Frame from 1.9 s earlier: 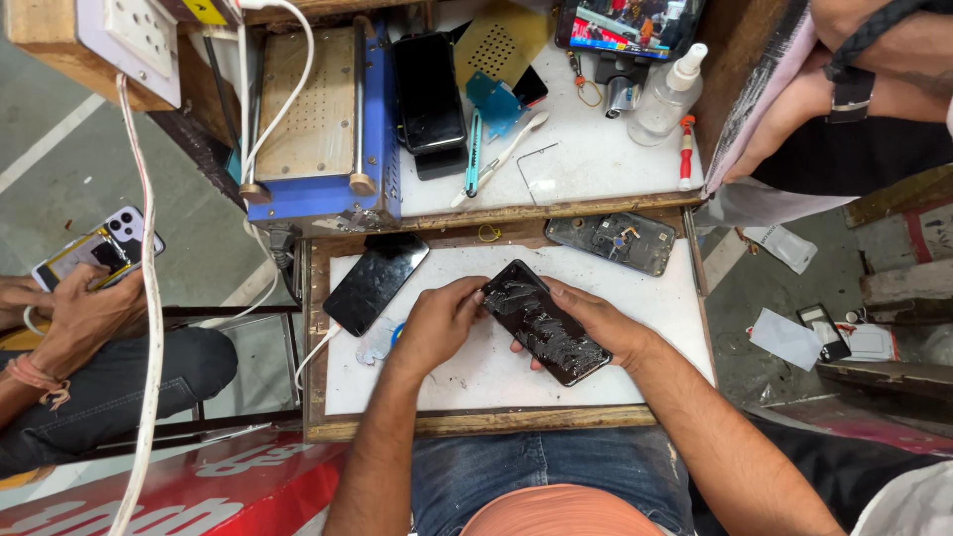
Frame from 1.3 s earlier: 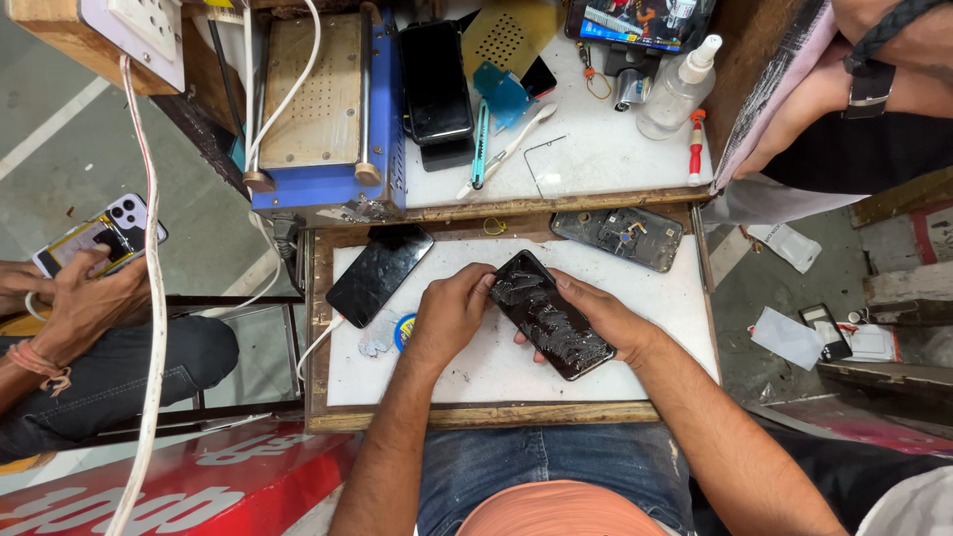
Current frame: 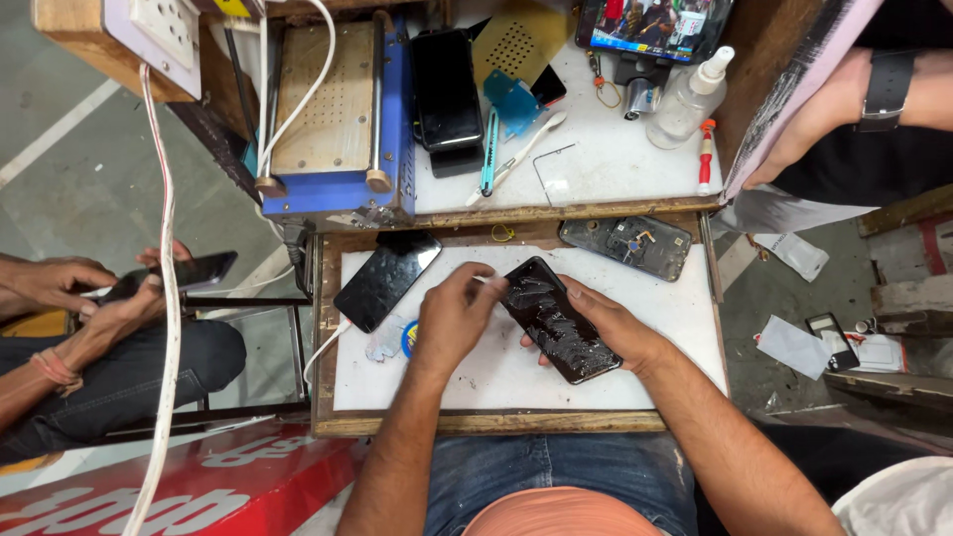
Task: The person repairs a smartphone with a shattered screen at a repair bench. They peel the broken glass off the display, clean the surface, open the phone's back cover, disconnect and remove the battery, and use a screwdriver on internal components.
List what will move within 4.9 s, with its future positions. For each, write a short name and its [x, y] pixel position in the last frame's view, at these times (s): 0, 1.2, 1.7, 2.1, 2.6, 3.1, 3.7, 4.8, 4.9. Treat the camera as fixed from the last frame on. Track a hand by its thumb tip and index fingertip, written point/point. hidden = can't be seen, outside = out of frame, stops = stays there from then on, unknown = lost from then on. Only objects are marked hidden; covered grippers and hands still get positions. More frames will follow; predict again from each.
black smartphone with cracked screen: [560, 320] [561, 311] [579, 292] [579, 297] [580, 301] [578, 303] [575, 297] [580, 302] [580, 303]
white toothbrush: [517, 158] [517, 158] [534, 161] [471, 261] [465, 268] [490, 284] [561, 340] [521, 298] [470, 258]
left hand: [494, 288]/[490, 278] [472, 240]/[468, 235] [507, 199]/[496, 183] [476, 303]/[471, 287] [460, 304]/[454, 288] [481, 318]/[479, 304] [525, 345]/[516, 339] [478, 303]/[462, 294] [468, 296]/[453, 293]
right hand: [573, 289]/[528, 282] [580, 278]/[537, 265] [607, 249]/[547, 255] [611, 254]/[548, 259] [609, 256]/[546, 263] stops

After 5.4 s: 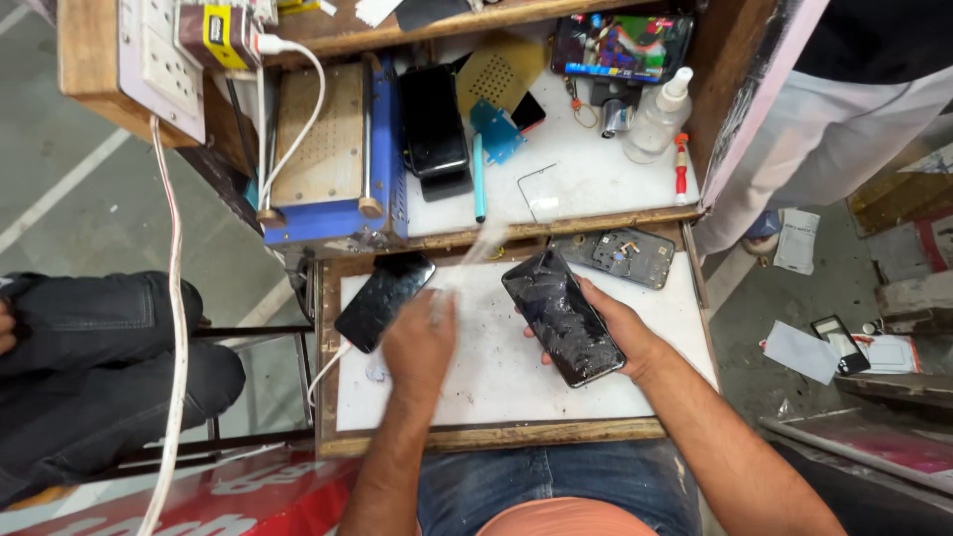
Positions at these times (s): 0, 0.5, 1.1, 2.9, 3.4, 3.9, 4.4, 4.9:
black smartphone with cracked screen: [563, 317] [553, 349] [531, 344] [525, 341] [525, 338] [534, 301] [525, 276] [556, 280]
white toothbrush: [469, 261] [476, 250] [529, 128] [533, 149] stops
left hand: [461, 305]/[447, 298] [463, 276]/[460, 253] [545, 197]/[525, 173] unknown
right hand: [585, 278]/[534, 284] [564, 311]/[520, 319] [522, 304]/[482, 313] [511, 298]/[474, 309] [512, 294]/[469, 301] [538, 252]/[480, 266] [544, 266]/[533, 227] [571, 254]/[530, 234]

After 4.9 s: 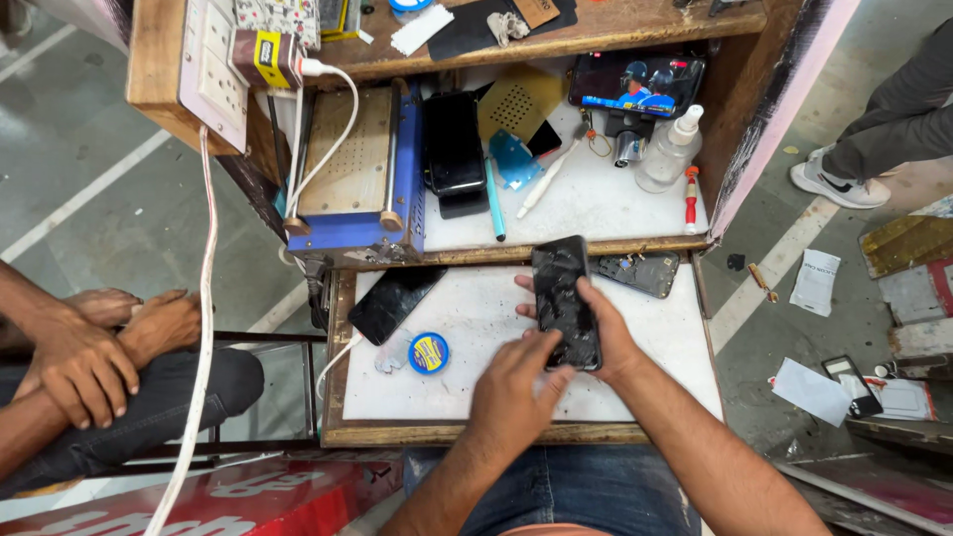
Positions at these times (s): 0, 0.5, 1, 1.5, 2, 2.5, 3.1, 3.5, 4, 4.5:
black smartphone with cracked screen: [566, 302] [569, 301] [563, 308] [554, 310] [552, 316] [551, 314] [548, 308] [552, 314] [548, 322] [545, 340]
left hand: [561, 372]/[547, 334] [538, 351]/[528, 350] [556, 334]/[498, 264] [573, 345]/[517, 268] [569, 340]/[514, 268] [578, 355]/[533, 283] [572, 355]/[567, 341] [482, 334]/[472, 314] [527, 346]/[520, 336] [536, 367]/[481, 299]
right hand: [581, 277]/[542, 257] [595, 272]/[536, 266] [586, 278]/[533, 273] [583, 275]/[523, 284] [573, 278]/[520, 291] [571, 283]/[528, 290] [573, 281]/[518, 289] [577, 277]/[521, 280] [568, 287]/[516, 293] [571, 297]/[511, 307]

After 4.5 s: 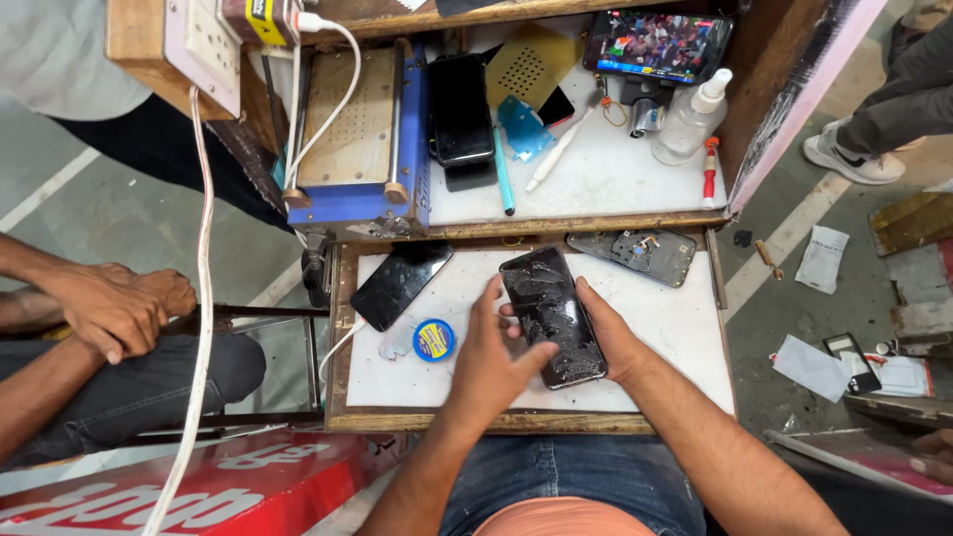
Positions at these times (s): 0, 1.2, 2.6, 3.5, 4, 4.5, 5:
black smartphone with cracked screen: [552, 317] [349, 87] outside [589, 313] [604, 302] [733, 281] [906, 230]
left hand: [543, 344]/[487, 275] [244, 151]/[205, 65] outside [560, 280]/[566, 243] [492, 328]/[490, 312] [456, 362]/[443, 326] [455, 339]/[436, 308]
right hand: [581, 273]/[518, 283] [572, 282]/[520, 285] [555, 286]/[515, 279] [629, 297]/[556, 301] [649, 291]/[578, 282] [791, 289]/[703, 248] outside/[885, 213]

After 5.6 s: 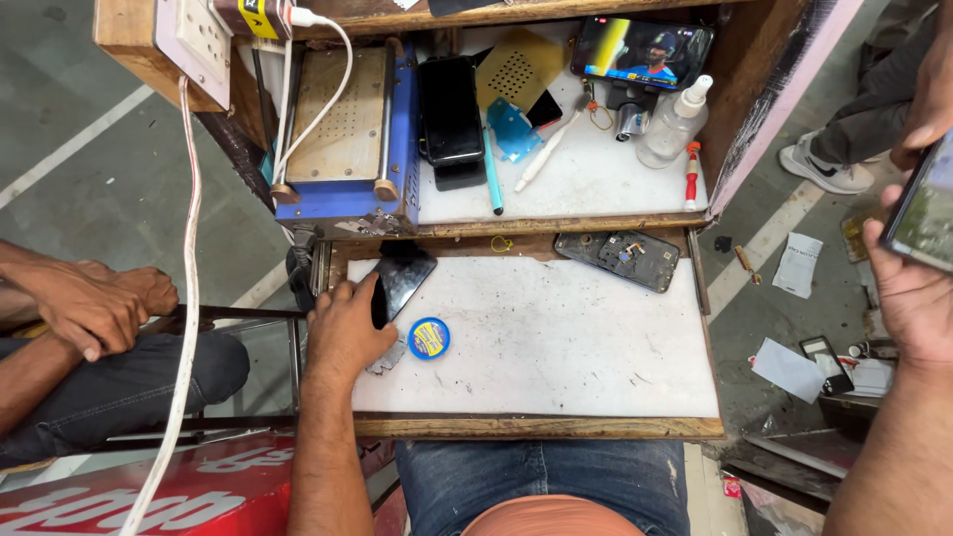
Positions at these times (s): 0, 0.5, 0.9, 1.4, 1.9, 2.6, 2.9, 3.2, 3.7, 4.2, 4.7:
black smartphone with open back and exposed battery: [396, 283] [393, 299] [546, 328] [539, 337] [539, 335] [539, 335] [539, 336] [539, 335] [535, 332] [535, 332] [522, 332]
small round blue tin with yellow label: [429, 339] [429, 339] [429, 339] [433, 338] [390, 297] [378, 298] [355, 277] stops
left hand: [388, 336]/[369, 275] [374, 321]/[374, 299] [526, 344]/[539, 329] [435, 347]/[420, 310] [388, 295]/[376, 270] [374, 297]/[363, 273] [360, 279]/[339, 257] [412, 303]/[391, 273] [499, 350]/[496, 320] [486, 369]/[476, 335] [492, 388]/[472, 334]
right hand: outside/[941, 179] [780, 265]/[767, 253] [618, 328]/[618, 299] [571, 377]/[574, 314] [549, 380]/[546, 331] [543, 379]/[544, 343] [547, 379]/[549, 340] [552, 377]/[552, 338] [612, 341]/[619, 307] [627, 340]/[625, 306] [609, 344]/[611, 311]

